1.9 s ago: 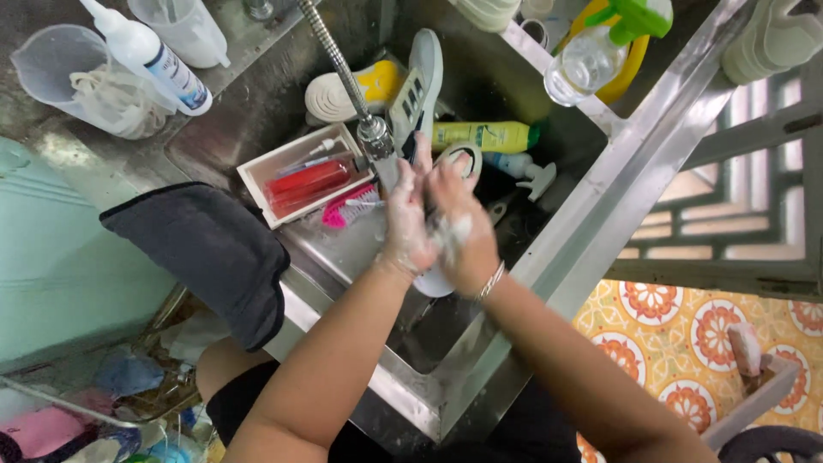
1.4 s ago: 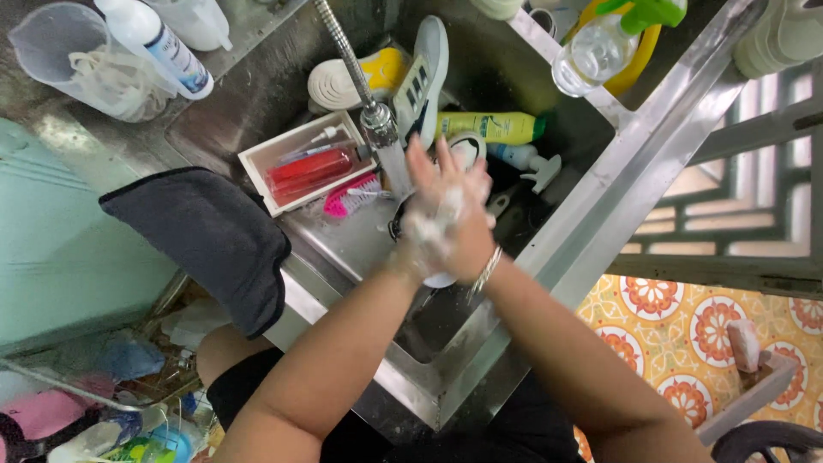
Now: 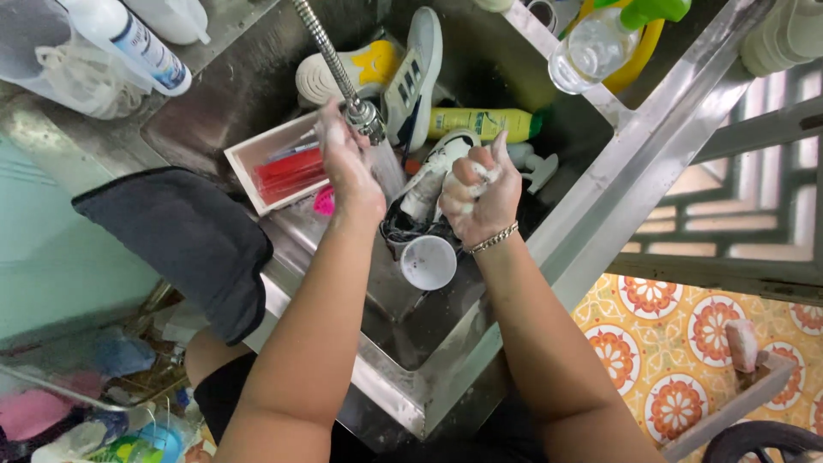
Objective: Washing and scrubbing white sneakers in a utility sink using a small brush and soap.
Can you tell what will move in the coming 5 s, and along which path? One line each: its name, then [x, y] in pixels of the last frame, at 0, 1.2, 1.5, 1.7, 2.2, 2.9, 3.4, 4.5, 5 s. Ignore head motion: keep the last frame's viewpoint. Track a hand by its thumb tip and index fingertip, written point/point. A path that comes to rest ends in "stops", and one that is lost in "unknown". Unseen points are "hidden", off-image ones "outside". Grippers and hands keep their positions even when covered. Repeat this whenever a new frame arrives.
black shoelace: [478, 180] [413, 186] [402, 144] [384, 161] [392, 163] [404, 177] [407, 178] [405, 175] [399, 180]
chrome flexible faucet sprayer: [364, 120] [384, 112] [366, 130] [340, 146] [360, 135] [371, 123] [372, 123] [377, 123] [379, 123]
left hand: [329, 123]/[349, 118] [360, 113]/[383, 74] [330, 117]/[367, 94] [356, 146]/[374, 136] [347, 138]/[362, 127] [337, 107]/[367, 94] [336, 104]/[365, 92] [343, 100]/[372, 87] [343, 102]/[372, 86]
right hand: [510, 135]/[492, 174] [430, 121]/[396, 158] [386, 140]/[377, 114] [359, 168]/[353, 138] [377, 136]/[364, 127] [413, 125]/[386, 138] [397, 133]/[374, 141] [410, 134]/[380, 137] [415, 108]/[379, 149]

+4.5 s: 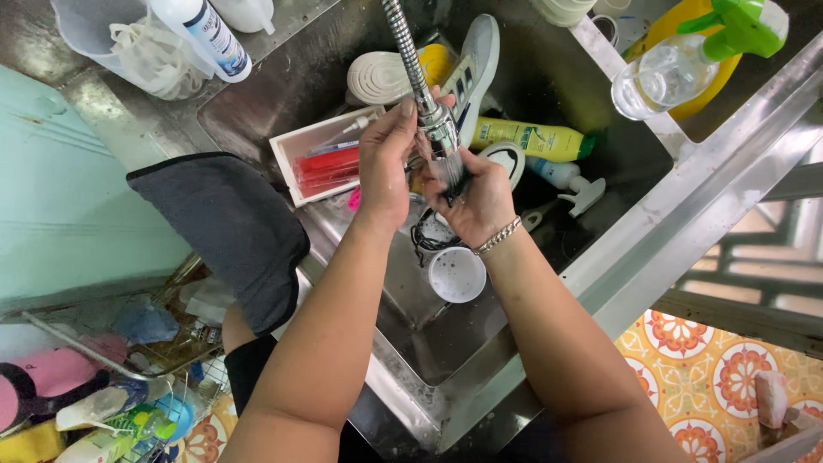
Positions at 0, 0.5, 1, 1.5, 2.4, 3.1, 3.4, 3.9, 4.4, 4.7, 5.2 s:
white sneaker with black trim: [476, 177] [476, 177] [476, 177] [476, 177] [462, 205] [498, 178] [516, 190] [474, 171] [412, 171] [435, 168] [438, 208]
chrome flexible faucet sprayer: [437, 130] [440, 130] [444, 126] [444, 126] [424, 133] stops
left hand: [407, 102]/[436, 92] [407, 105]/[437, 91] [408, 102]/[439, 86] [419, 108]/[438, 86] [398, 127]/[408, 94] [424, 187]/[434, 173] [472, 168]/[474, 130] [431, 175]/[425, 175] [405, 180]/[390, 192] [423, 196]/[380, 144] [430, 169]/[416, 156]
right hand: [463, 143]/[432, 142] [474, 118]/[432, 155] [450, 144]/[432, 142] [471, 136]/[442, 137] [475, 161]/[496, 177] [518, 190]/[548, 194] [503, 240]/[528, 242] [492, 154]/[547, 132] [441, 171]/[445, 187] [453, 161]/[452, 181] [453, 189]/[459, 218]

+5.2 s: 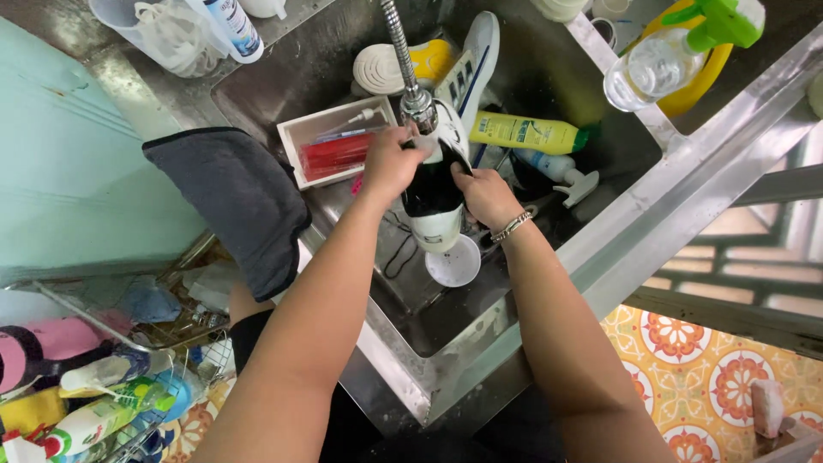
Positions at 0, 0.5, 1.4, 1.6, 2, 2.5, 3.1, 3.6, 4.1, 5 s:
white sneaker with black trim: [436, 183] [442, 177] [435, 197] [426, 182] [368, 142] [350, 131] [347, 136] [346, 115] [323, 116] [384, 336]
black shoelace: hidden hidden hidden hidden [451, 161] [435, 159] [430, 164] [422, 159] [412, 153] [450, 251]
left hand: [431, 149]/[418, 136] [422, 136]/[422, 134] [410, 120]/[424, 120] [390, 116]/[398, 115] [320, 84]/[299, 76] [307, 80]/[288, 75] [305, 86]/[289, 78] [330, 119]/[283, 92] [316, 124]/[264, 105] [304, 302]/[305, 286]
right hand: [453, 168]/[457, 198] [459, 186]/[460, 195] [461, 202]/[458, 205] [452, 173]/[450, 187] [453, 138]/[446, 134] [437, 104]/[406, 116] [429, 139]/[426, 136] [410, 146]/[394, 154] [435, 128]/[407, 117] [473, 165]/[467, 205]

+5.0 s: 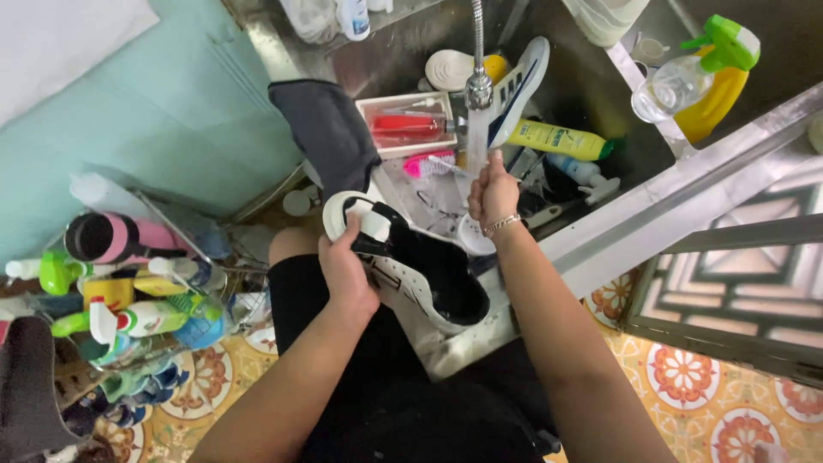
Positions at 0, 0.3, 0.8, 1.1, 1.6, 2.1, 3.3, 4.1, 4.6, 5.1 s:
white sneaker with black trim: [408, 261] [413, 272] [440, 264] [462, 224] [463, 168] [469, 152] [484, 150] [517, 164] [469, 290] [434, 316]
black shoelace: [472, 212] [481, 242] [488, 271] [489, 232] [491, 184] [493, 170] [496, 179] hidden hidden [446, 388]
left hand: [351, 215]/[351, 211] [355, 230]/[346, 230] [407, 197]/[387, 189] [428, 147]/[447, 165] [437, 143]/[443, 155] [436, 134]/[442, 140] [448, 134]/[452, 137] [493, 184]/[475, 136] [486, 297]/[474, 250] [439, 289]/[422, 293]
right hand: [500, 150]/[490, 183] [495, 205]/[480, 225] [481, 248]/[446, 232] [475, 195]/[469, 212] [479, 152]/[479, 165] [486, 137]/[485, 140] [492, 150]/[495, 152] [514, 192]/[582, 158] [489, 270]/[474, 279] [441, 403]/[441, 369]

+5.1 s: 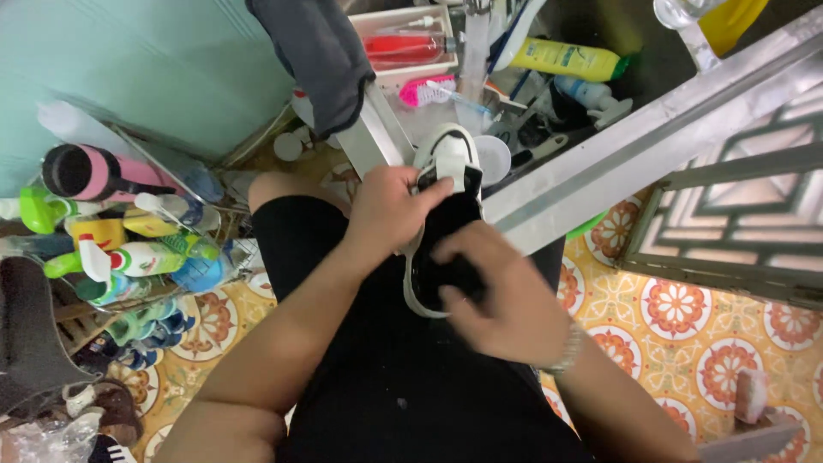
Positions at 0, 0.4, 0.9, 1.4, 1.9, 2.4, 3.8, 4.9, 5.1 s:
white sneaker with black trim: [445, 216] [437, 215] [438, 220] [511, 275] [569, 340] [586, 257] hidden hidden hidden
black shoelace: [440, 154] [440, 154] [440, 154] [440, 154] [440, 154] [440, 154] [433, 157] [472, 75] [459, 79]
left hand: [450, 186]/[432, 194] [437, 187]/[423, 204] [427, 253]/[445, 223] [450, 285]/[474, 291] [498, 324]/[542, 304] [514, 277]/[547, 189] [419, 144]/[424, 123] [446, 78]/[459, 75] [456, 71]/[460, 77]
right hand: [453, 291]/[452, 257] [427, 300]/[417, 275] [470, 315]/[447, 300] [564, 245]/[584, 219] [647, 381]/[636, 361] [597, 273]/[597, 283] [428, 169]/[432, 148] [491, 75]/[494, 62] [463, 82]/[464, 72]

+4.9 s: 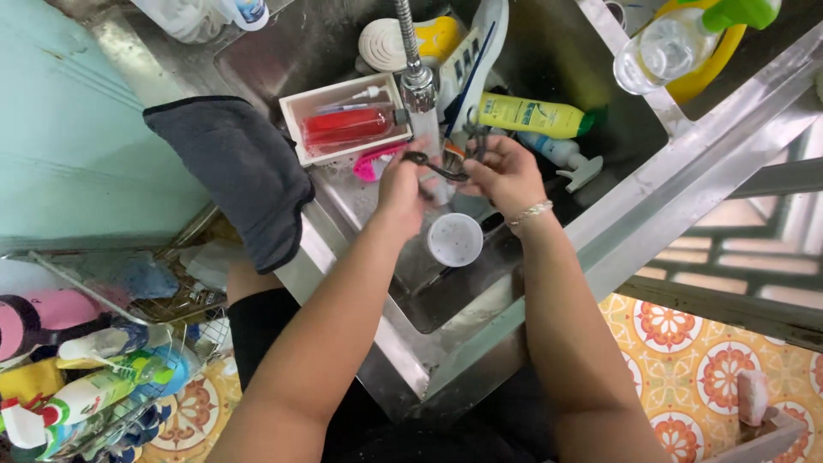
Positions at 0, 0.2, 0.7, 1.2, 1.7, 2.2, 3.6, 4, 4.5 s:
black shoelace: [447, 163] [432, 153] [489, 108] [496, 120] [504, 135] [514, 152] [520, 115] hidden hidden
chrome flexible faucet sprayer: [418, 87] [418, 87] [418, 87] [418, 87] [418, 87] [418, 87] [418, 87] [444, 71] [476, 61]
left hand: [417, 154]/[430, 145] [424, 128]/[429, 136] [488, 124]/[496, 101] [473, 95]/[507, 89] [464, 111]/[487, 87] [501, 133]/[521, 115] [414, 110]/[458, 107] [415, 60]/[439, 47] [455, 83]/[465, 33]
right hand: [468, 165]/[469, 148] [437, 163]/[437, 151] [499, 89]/[497, 75] [483, 114]/[504, 64] [480, 121]/[485, 71] [505, 116]/[525, 57] [549, 92]/[519, 88] [561, 90]/[536, 142] [504, 105]/[482, 98]

